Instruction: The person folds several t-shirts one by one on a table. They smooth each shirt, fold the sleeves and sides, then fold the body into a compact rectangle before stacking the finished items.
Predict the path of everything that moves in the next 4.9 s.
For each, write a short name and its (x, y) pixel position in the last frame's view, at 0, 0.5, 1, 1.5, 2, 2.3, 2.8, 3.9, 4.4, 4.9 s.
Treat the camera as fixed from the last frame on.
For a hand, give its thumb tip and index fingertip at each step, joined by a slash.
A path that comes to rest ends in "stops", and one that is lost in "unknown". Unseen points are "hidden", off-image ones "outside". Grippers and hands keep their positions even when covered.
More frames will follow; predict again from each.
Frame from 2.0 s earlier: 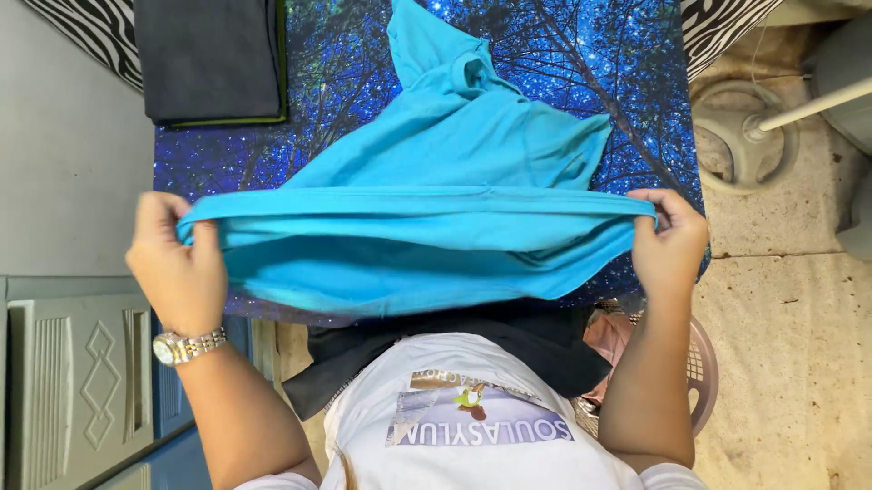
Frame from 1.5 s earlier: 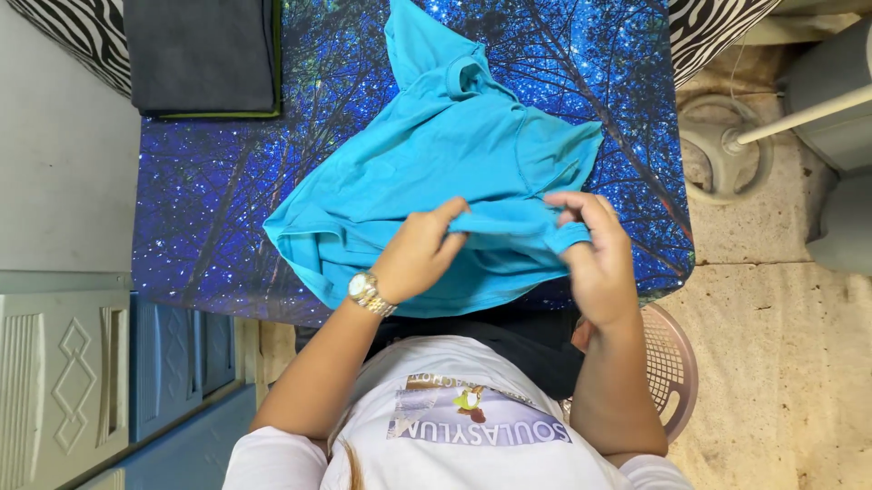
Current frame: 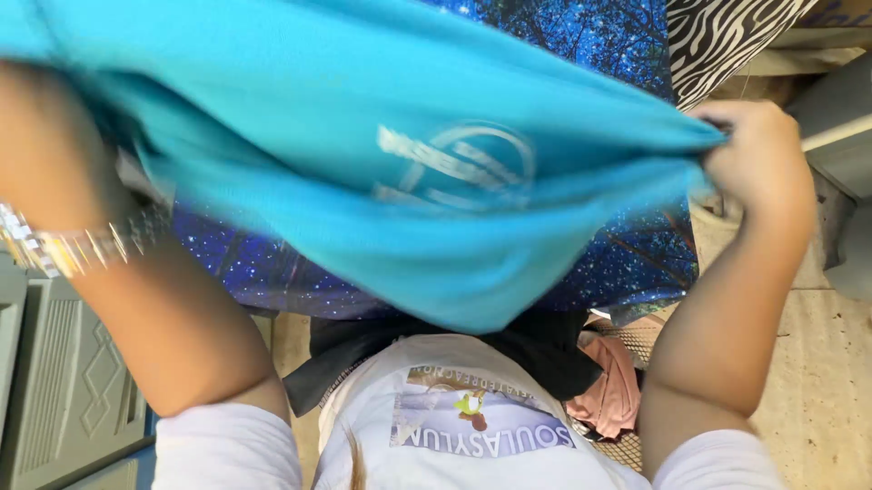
turquoise printed t-shirt: (395, 150) (460, 57) (477, 189) (500, 205) (509, 203) (510, 196) (521, 196) (534, 205) (553, 196) (547, 198)
right hand: (696, 129)/(684, 117) (787, 158)/(776, 138) (513, 295)/(535, 227) (436, 268)/(436, 246) (446, 243)/(445, 222) (448, 234)/(444, 219) (452, 210)/(444, 192) (459, 182)/(467, 189) (809, 231)/(779, 209) (690, 197)/(759, 167)

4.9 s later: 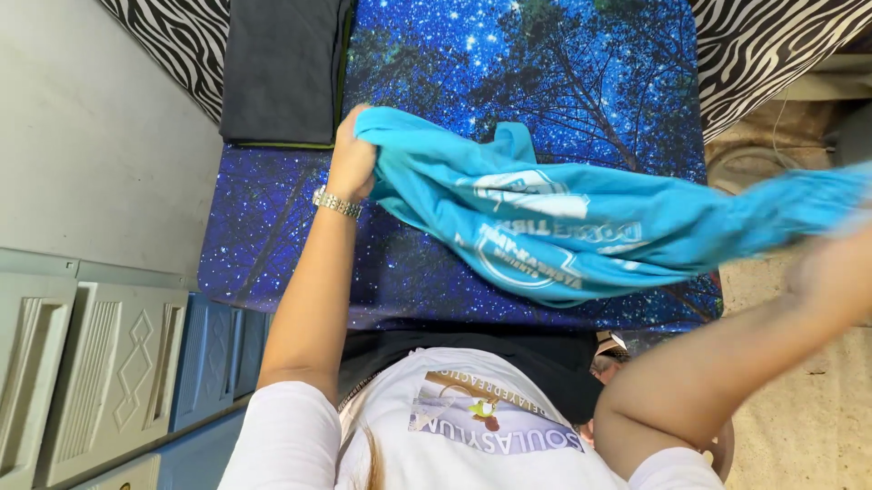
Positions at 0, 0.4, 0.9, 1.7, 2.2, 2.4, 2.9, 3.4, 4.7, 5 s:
turquoise printed t-shirt: (572, 218) (537, 235) (538, 227) (540, 237) (536, 230) (537, 231) (576, 218) (493, 98) (500, 142) (504, 149)
left hand: (387, 130)/(388, 124) (477, 177)/(480, 153) (482, 200)/(486, 178) (463, 167)/(453, 159) (486, 216)/(493, 199) (482, 210)/(495, 188) (385, 174)/(397, 156) outside/(258, 14) (353, 131)/(345, 134) (387, 213)/(373, 187)
right hand: (721, 220)/(794, 190) (516, 176)/(509, 164) (522, 180)/(513, 175) (488, 197)/(482, 184) (510, 189)/(497, 180) (524, 175)/(537, 152) (800, 155)/(811, 153) unknown

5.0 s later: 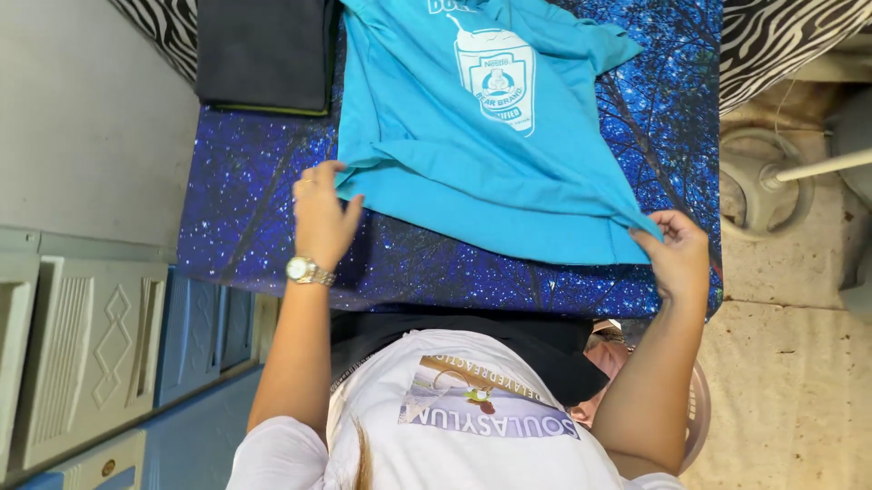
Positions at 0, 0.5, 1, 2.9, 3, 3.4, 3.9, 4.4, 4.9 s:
turquoise printed t-shirt: (484, 129) (486, 129) (475, 154) outside outside (510, 97) (511, 129) (497, 167) (485, 184)
left hand: (355, 195)/(340, 166) (364, 146)/(368, 123) (341, 282)/(342, 260) unknown
right hand: (632, 230)/(644, 219) (657, 237)/(672, 232) (636, 243)/(637, 236) outside outside (669, 230)/(674, 220) (715, 251)/(729, 255) (695, 283)/(708, 290) (677, 310)/(693, 291)

